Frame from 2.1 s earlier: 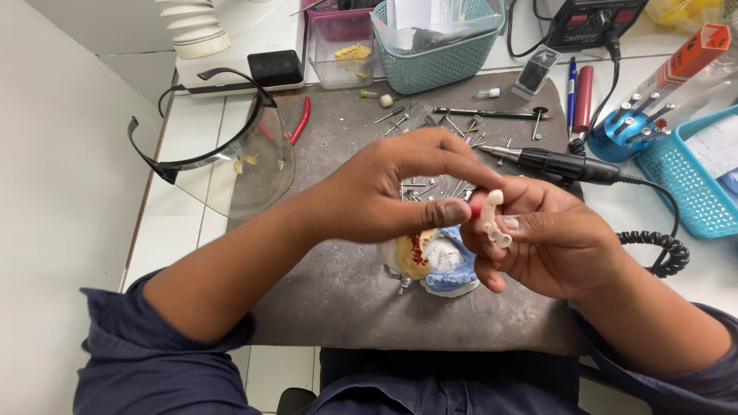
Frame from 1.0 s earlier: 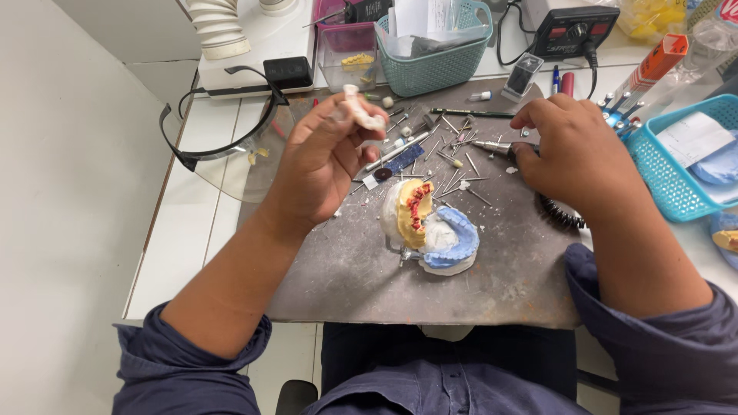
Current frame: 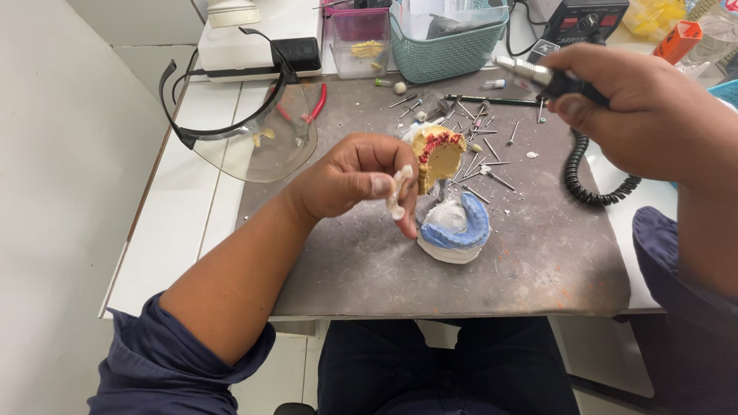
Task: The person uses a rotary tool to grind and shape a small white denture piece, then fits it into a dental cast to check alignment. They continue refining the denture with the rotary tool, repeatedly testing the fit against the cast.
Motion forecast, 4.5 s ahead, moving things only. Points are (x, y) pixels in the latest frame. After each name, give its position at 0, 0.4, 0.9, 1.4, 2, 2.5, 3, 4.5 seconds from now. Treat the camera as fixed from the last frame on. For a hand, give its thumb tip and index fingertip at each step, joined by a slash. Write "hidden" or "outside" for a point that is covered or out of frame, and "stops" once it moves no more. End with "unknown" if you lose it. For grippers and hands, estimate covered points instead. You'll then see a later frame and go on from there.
small white denture piece: (398, 193) (385, 161) (388, 158) (421, 149) (435, 163) (435, 164) (431, 155) (457, 174)
black and silver rotary handpiece: (559, 83) (537, 98) (512, 121) (518, 132) (509, 166) (582, 150) (590, 121) (558, 241)
hinged yellow and blue dental cast: (447, 194) (436, 183) (428, 152) (417, 137) stops
left hand: (388, 186)/(397, 187) (377, 155)/(384, 161) (379, 149)/(387, 160) (404, 147)/(416, 153) (419, 154)/(444, 156) (419, 153)/(446, 157) (415, 147)/(440, 142) (449, 180)/(464, 168)
right hand: (559, 105)/(550, 77) (513, 109)/(529, 103) (491, 131)/(503, 123) (494, 140)/(505, 125) (486, 172)/(499, 153) (600, 121)/(564, 115) (612, 144)/(556, 120) (524, 231)/(526, 199)

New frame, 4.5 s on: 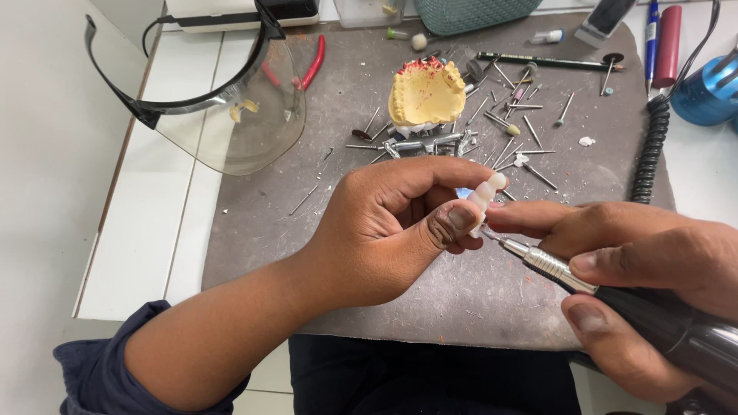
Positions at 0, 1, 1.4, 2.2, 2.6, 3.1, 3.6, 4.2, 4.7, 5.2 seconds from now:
black and silver rotary handpiece: (623, 305) (611, 322) (607, 324) (603, 334) (600, 335) (610, 325) (607, 332) (620, 316) (612, 322) (614, 322)
left hand: (472, 211)/(496, 185) (480, 218)/(494, 198) (477, 217)/(498, 191) (485, 226)/(496, 190) (482, 228)/(495, 193) (478, 223)/(496, 195) stops
right hand: (573, 281)/(585, 245) (559, 282)/(569, 266) (558, 284)/(567, 286) (543, 300)/(554, 282) (539, 300)/(552, 269) (548, 287)/(561, 266) (549, 294)/(563, 266) (563, 292)/(578, 255) (551, 294)/(567, 264) (556, 300)/(568, 263)

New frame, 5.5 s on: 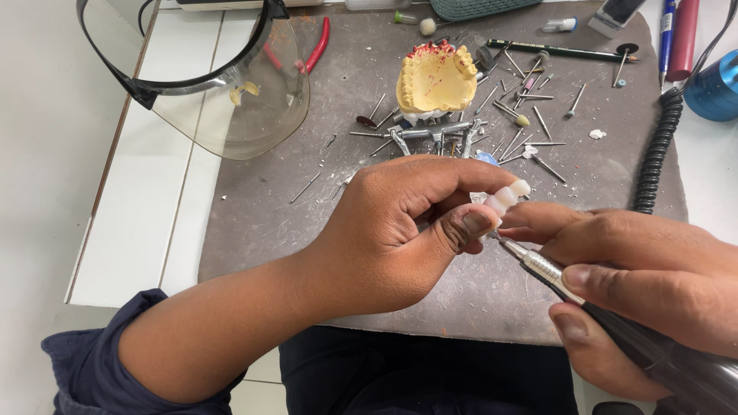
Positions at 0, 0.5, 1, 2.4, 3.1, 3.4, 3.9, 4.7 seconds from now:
black and silver rotary handpiece: (617, 322) (625, 324) (620, 322) (627, 318) (632, 306) (612, 312) (628, 312) (658, 313)
right hand: (554, 289)/(579, 259) (558, 294)/(580, 263) (554, 295)/(578, 263) (574, 280)/(574, 253) (583, 257)/(567, 238) (587, 272)/(551, 256) (586, 270)/(575, 252) (587, 266)/(575, 256)

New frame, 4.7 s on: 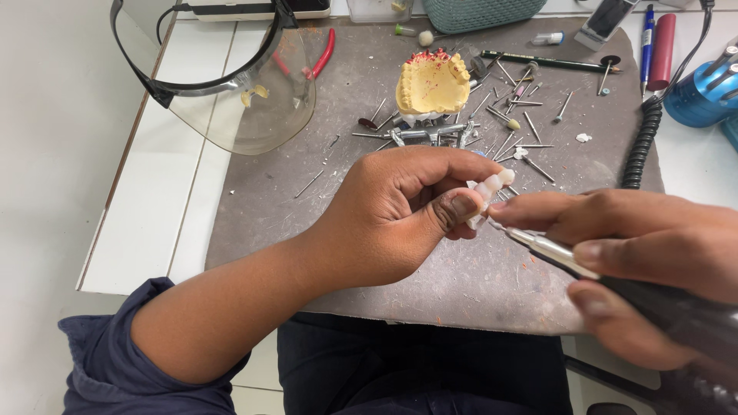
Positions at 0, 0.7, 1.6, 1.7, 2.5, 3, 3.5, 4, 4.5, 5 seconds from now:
black and silver rotary handpiece: (632, 290) (605, 294) (604, 299) (606, 298) (644, 262) (618, 294) (607, 293) (607, 297) (602, 301) (603, 304)
left hand: (480, 201)/(498, 178) (484, 207)/(501, 179) (486, 214)/(506, 187) (484, 213)/(506, 188) (474, 198)/(482, 194) (486, 209)/(489, 202) (482, 210)/(485, 201) (489, 208)/(497, 193) (490, 214)/(491, 202) (488, 216)/(488, 202)
right hand: (569, 251)/(557, 241) (550, 269)/(562, 240) (546, 277)/(563, 244) (552, 278)/(564, 246) (607, 258)/(591, 223) (574, 283)/(568, 240) (561, 277)/(563, 239) (554, 275)/(557, 242) (545, 281)/(566, 251) (543, 285)/(561, 255)

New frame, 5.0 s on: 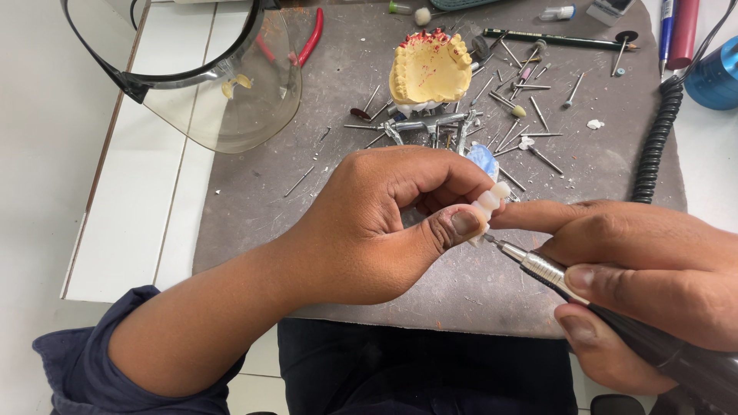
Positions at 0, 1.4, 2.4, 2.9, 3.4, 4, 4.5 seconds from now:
small white denture piece: (488, 205) (485, 200) (484, 201) (376, 241) (331, 249) (529, 99) (506, 156)
black and silver rotary handpiece: (617, 319) (593, 328) (640, 322) (650, 217) (653, 175) outside outside
left hand: (489, 222)/(489, 204) (482, 214)/(488, 202) (446, 226)/(446, 211) (374, 230)/(374, 227) (313, 239)/(318, 241) (481, 122)/(489, 113) (481, 169)/(490, 155)
right hand: (551, 295)/(571, 264) (541, 302)/(564, 272) (584, 276)/(581, 246) (602, 226)/(572, 190) (600, 184)/(610, 144) outside (684, 270)/(691, 214)

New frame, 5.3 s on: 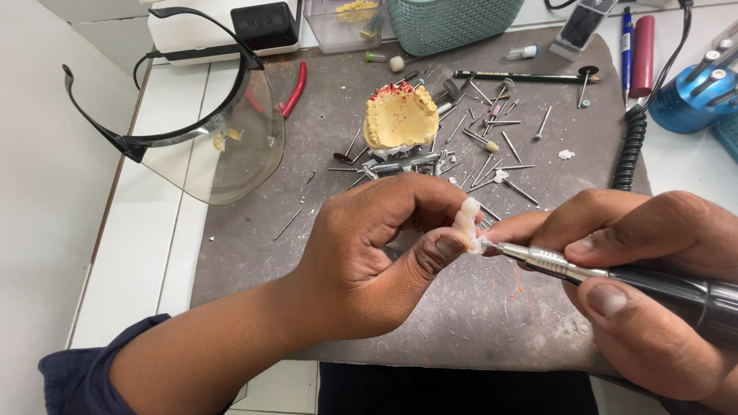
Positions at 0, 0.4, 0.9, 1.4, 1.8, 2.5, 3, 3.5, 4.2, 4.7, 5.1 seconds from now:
black and silver rotary handpiece: (628, 282) (625, 273) (635, 278) (634, 289) (631, 285) (639, 329) (593, 344) (589, 348) (582, 346) stops
left hand: (465, 244)/(467, 216) (475, 250)/(468, 227) (472, 252)/(464, 225) (470, 250)/(470, 220) (471, 253)/(465, 228) (455, 247)/(461, 229) (460, 253)/(459, 232) (465, 253)/(460, 238) stops
right hand: (597, 279)/(581, 245) (577, 270)/(569, 247) (585, 273)/(566, 247) (587, 283)/(564, 250) (590, 280)/(578, 253) (587, 317)/(592, 273) (544, 322)/(561, 287) (530, 327)/(556, 291) (525, 321)/(554, 289) stops

